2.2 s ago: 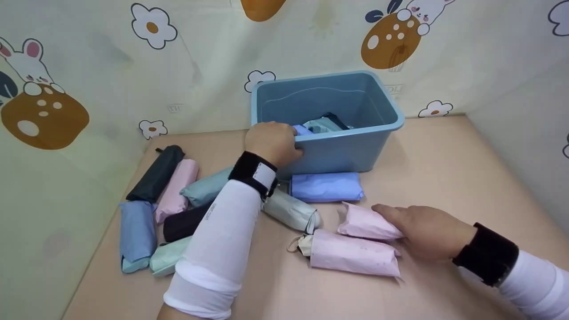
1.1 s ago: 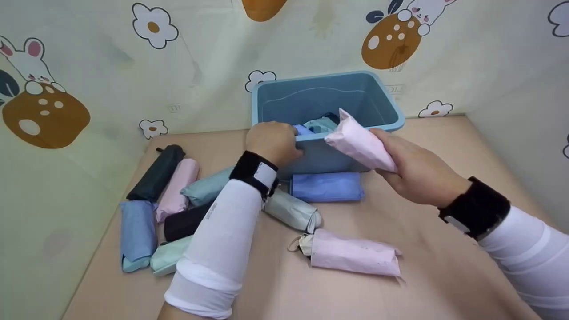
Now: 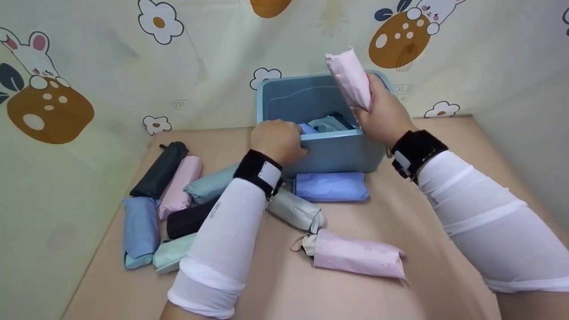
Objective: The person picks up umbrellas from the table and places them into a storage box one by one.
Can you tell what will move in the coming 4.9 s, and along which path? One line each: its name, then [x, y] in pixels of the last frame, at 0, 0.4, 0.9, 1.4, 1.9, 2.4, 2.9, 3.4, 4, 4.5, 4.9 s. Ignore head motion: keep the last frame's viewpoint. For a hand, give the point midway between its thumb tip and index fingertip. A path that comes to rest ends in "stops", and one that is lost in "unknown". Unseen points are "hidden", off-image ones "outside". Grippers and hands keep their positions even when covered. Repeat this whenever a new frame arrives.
pale pink folded umbrella: [353, 84] [353, 86] [353, 89] [352, 93] [351, 95] [350, 100] [349, 107] [347, 117] [345, 123] [345, 123] [340, 123]
right hand: [353, 94] [356, 97] [357, 100] [357, 103] [359, 103] [358, 106] [357, 107] [358, 110] stops

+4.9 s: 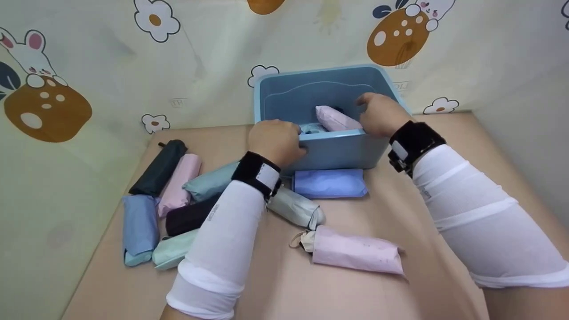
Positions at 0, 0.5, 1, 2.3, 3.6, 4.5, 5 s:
periwinkle blue folded umbrella: [329, 183] [329, 183] [329, 183] [329, 183] [324, 187] [338, 209] [341, 212]
right hand: [358, 111] [358, 111] [358, 111] [347, 119] [321, 186] [315, 200] [313, 203]

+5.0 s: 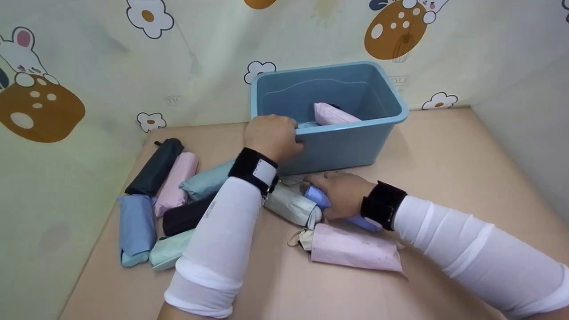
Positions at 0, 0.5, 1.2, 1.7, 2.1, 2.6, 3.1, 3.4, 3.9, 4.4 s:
periwinkle blue folded umbrella: [340, 207] [345, 196] [340, 169] [361, 88] [356, 106] [350, 101] [351, 108] [351, 108] [346, 109] [351, 108]
right hand: [312, 199] [319, 181] [330, 151] [373, 68] [358, 98] [355, 96] [355, 107] [352, 105] [350, 110] [357, 118]

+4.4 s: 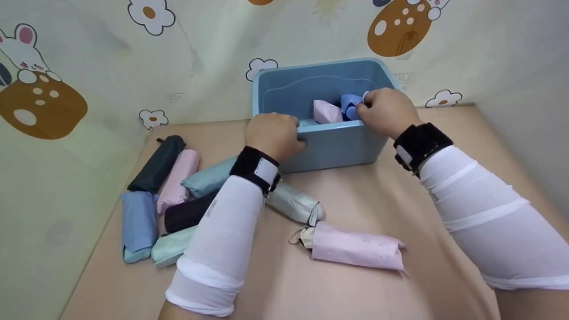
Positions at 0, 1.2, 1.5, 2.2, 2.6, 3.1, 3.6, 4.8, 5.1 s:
right hand: [360, 116] [363, 106] [363, 106] [341, 131] [324, 174] [313, 245] [317, 251] [326, 242] [319, 229]

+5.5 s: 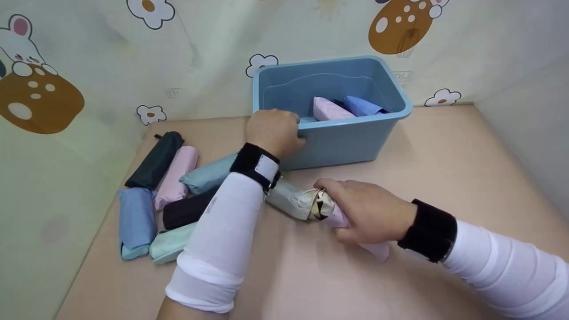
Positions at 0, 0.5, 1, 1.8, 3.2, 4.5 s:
pink folded umbrella with cream handle: [349, 223] [343, 193] [346, 168] [355, 161] [358, 100] [349, 103]
right hand: [322, 211] [327, 178] [340, 153] [351, 147] [365, 90] [366, 102]

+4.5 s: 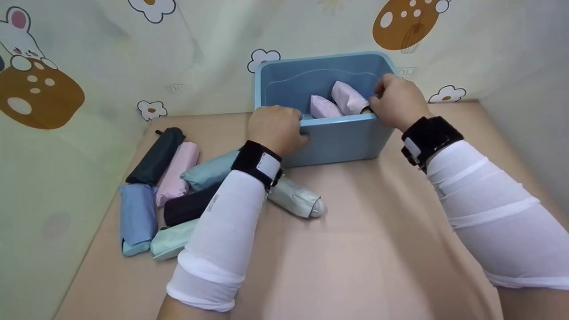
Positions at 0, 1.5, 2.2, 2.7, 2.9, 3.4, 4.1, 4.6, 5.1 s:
light gray folded umbrella: [293, 196] [293, 196] [293, 196] [293, 196] [293, 196] [293, 196] [291, 193] [287, 199] [293, 174]
left hand: [294, 137] [294, 136] [295, 134] [295, 136] [288, 156] [272, 210] [285, 192] [284, 197] [292, 173]
right hand: [369, 99] [356, 104] [369, 113] stops

